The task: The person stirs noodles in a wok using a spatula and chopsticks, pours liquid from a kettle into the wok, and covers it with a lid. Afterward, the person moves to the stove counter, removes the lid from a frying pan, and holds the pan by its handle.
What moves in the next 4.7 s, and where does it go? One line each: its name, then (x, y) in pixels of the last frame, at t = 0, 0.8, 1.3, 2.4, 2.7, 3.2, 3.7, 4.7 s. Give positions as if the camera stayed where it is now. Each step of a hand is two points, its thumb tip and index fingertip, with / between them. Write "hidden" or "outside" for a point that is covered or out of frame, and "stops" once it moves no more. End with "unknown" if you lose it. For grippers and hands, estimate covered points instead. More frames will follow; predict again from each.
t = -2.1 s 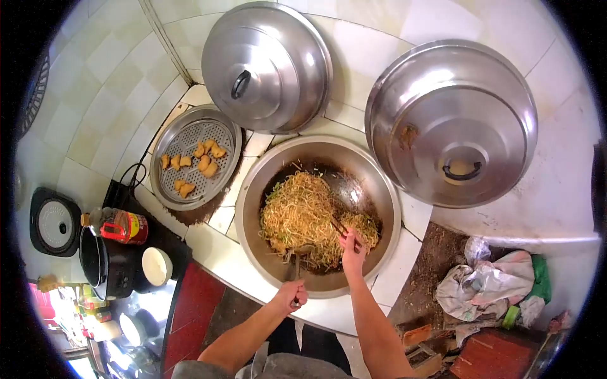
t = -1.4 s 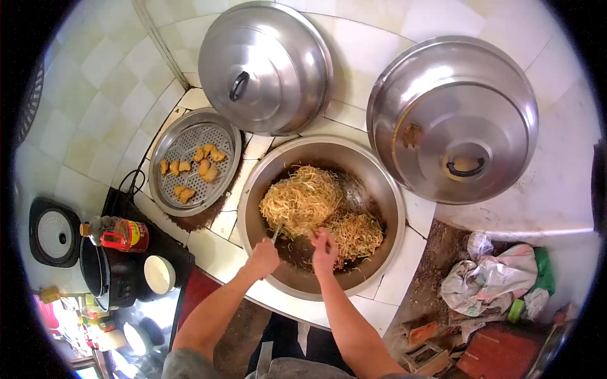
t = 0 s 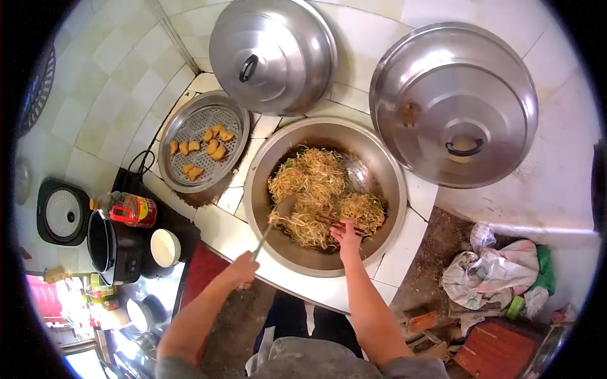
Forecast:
metal spatula: (269, 227) (272, 228) (267, 218) (264, 219) (277, 208) (281, 220) (321, 252) (292, 236)
pair of brown chopsticks: (340, 226) (346, 238) (354, 217) (331, 223) (347, 230) (371, 218) (382, 250) (365, 244)
pile of stir-fried noodles: (318, 197) (314, 199) (317, 195) (317, 195) (317, 196) (317, 197) (329, 202) (329, 208)
left hand: (257, 266)/(255, 264) (231, 256)/(232, 246) (222, 247)/(230, 226) (240, 260)/(238, 237) (248, 250)/(252, 228) (262, 261)/(259, 240) (301, 288)/(295, 280) (267, 272)/(265, 265)
right hand: (350, 221)/(342, 221) (359, 235)/(351, 237) (372, 217)/(364, 216) (341, 218)/(334, 219) (359, 227)/(349, 228) (383, 215)/(375, 215) (388, 246)/(382, 246) (371, 240)/(365, 239)

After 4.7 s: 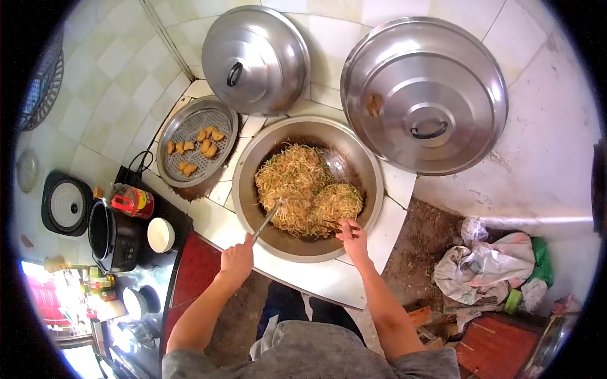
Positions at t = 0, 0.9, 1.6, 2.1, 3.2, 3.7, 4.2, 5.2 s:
metal spatula: (269, 217) (243, 215) (234, 187) (253, 210) (262, 198) (251, 198) (249, 197) (283, 202)
pair of brown chopsticks: (340, 227) (313, 221) (318, 196) (303, 210) (316, 213) (317, 187) (298, 200) (344, 229)
pile of stir-fried noodles: (303, 192) (295, 186) stops
left hand: (247, 250)/(245, 243) (227, 258)/(229, 254) (221, 227)/(221, 222) (250, 247)/(250, 243) (241, 232)/(241, 221) (238, 239)/(236, 228) (220, 229)/(227, 207) (257, 231)/(262, 214)
right hand: (345, 223)/(341, 223) (326, 215)/(316, 217) (335, 193)/(327, 193) (311, 203)/(305, 207) (321, 204)/(315, 207) (313, 183)/(315, 182) (325, 209)/(312, 205) (350, 226)/(346, 226)

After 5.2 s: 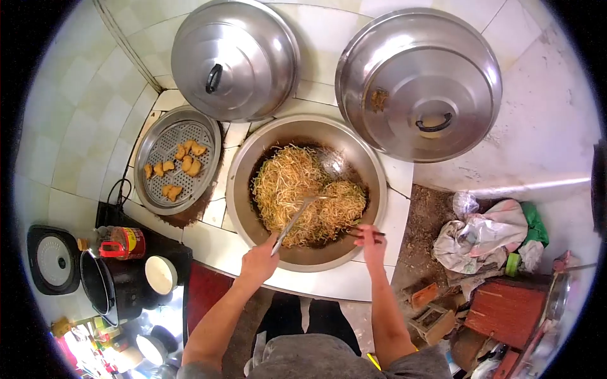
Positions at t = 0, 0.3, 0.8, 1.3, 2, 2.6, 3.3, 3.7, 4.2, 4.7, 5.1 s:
metal spatula: (295, 217) (281, 222) (282, 231) (283, 231) (276, 233) (268, 222) (259, 237) (267, 250) (259, 237) (192, 214) (191, 205)
pair of brown chopsticks: (360, 232) (354, 229) (339, 241) (351, 235) (364, 214) (383, 229) (364, 220) (441, 187) (382, 228) (362, 240) (387, 242)
left hand: (273, 254)/(274, 234) (263, 261)/(260, 241) (271, 276)/(264, 255) (273, 280)/(266, 260) (272, 285)/(271, 272) (267, 277)/(259, 257) (262, 285)/(253, 270) (272, 291)/(277, 284) (266, 288)/(260, 279) (203, 244)/(215, 242) (197, 230)/(211, 226)
right hand: (367, 228)/(361, 228) (352, 233)/(351, 229) (332, 240)/(329, 239) (351, 232)/(348, 234) (373, 211)/(369, 211) (398, 222)/(391, 225) (389, 209)/(377, 213) (432, 186)/(435, 174) (370, 196)/(373, 195) (358, 205)/(357, 205) (383, 212)/(382, 213)

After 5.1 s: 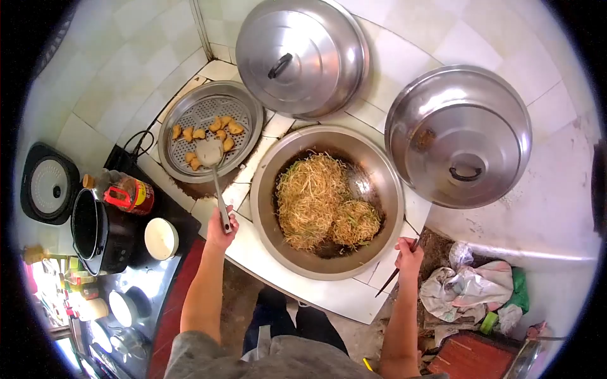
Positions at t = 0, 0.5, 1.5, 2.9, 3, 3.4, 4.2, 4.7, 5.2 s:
pair of brown chopsticks: (397, 268) (393, 248) (349, 228) (396, 262) (405, 263) (446, 241) (415, 263) (359, 239) (346, 227)
large stained steel wok lid: (458, 138) (458, 138) (458, 138) (458, 138) (458, 138) (458, 138) (408, 233) (335, 210) (320, 205)
small strand of noodle: hidden hidden hidden hidden hidden hidden (223, 290) (182, 291) (169, 297)
left hand: (216, 207)/(231, 208) (307, 247)/(305, 248) (275, 276)/(275, 277) (352, 263)/(352, 252) (349, 267)/(351, 262) (279, 294)/(278, 290) (208, 293)/(206, 289) (171, 296)/(170, 294) (163, 306)/(162, 303)
right hand: (402, 240)/(400, 241) (413, 233)/(397, 236) (371, 227)/(367, 229) (439, 257)/(428, 262) (453, 257)/(440, 263) (478, 194)/(472, 197) (430, 215)/(426, 224) (362, 190)/(360, 199) (348, 179)/(346, 187)

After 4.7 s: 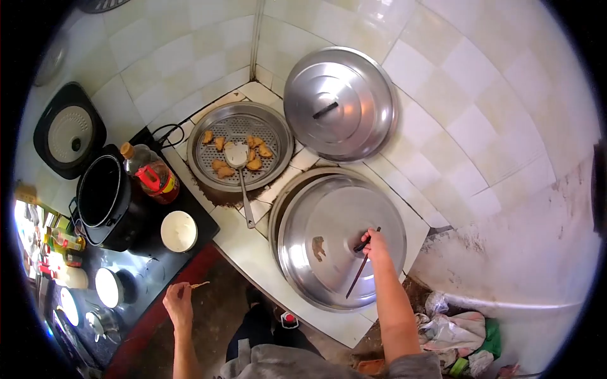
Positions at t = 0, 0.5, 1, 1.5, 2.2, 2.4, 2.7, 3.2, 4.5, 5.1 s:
pair of brown chopsticks: (361, 267) (351, 256) (350, 264) (180, 246) (182, 237) (182, 237) (182, 237) hidden hidden hidden
large stained steel wok lid: (342, 242) (331, 235) (277, 277) stops
small strand of noodle: (199, 284) (182, 288) outside outside outside outside hidden hidden hidden hidden
left hand: (186, 287)/(185, 285) (173, 295)/(172, 292) outside outside outside outside unknown
right hand: (370, 227)/(368, 234) (360, 217)/(358, 223) (375, 231)/(360, 244) (181, 270)/(178, 264) outside outside unknown

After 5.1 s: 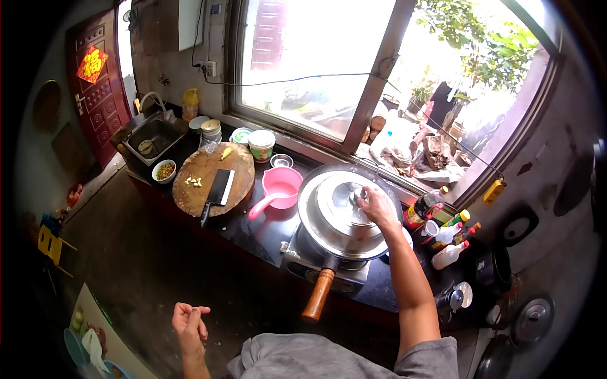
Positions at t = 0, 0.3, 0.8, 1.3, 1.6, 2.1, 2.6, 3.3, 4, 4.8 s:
steel frying pan lid with knob: (345, 211) (344, 211) (361, 180) (435, 182) (446, 250) (405, 274) (398, 284) (398, 284) (398, 284) hidden
red cabinet door: (242, 258) (242, 258) (242, 258) (242, 258) (242, 258) (242, 258) (242, 258) (257, 266) (220, 270) (215, 262)
left hand: (195, 308)/(191, 312) (192, 309)/(191, 312) (204, 312)/(203, 314) (238, 306)/(237, 307) (284, 306)/(283, 306) (292, 330)/(291, 329) (258, 330)/(255, 335) (206, 324)/(206, 326) (240, 301)/(234, 297) (233, 295)/(229, 289)
right hand: (361, 201)/(365, 190) (354, 199)/(357, 190) (386, 172)/(387, 170) (456, 193)/(454, 185) (465, 252)/(465, 250) (415, 271)/(420, 266) (347, 302)/(344, 305) (298, 292)/(288, 281) (268, 255)/(272, 253) (283, 260)/(288, 256)

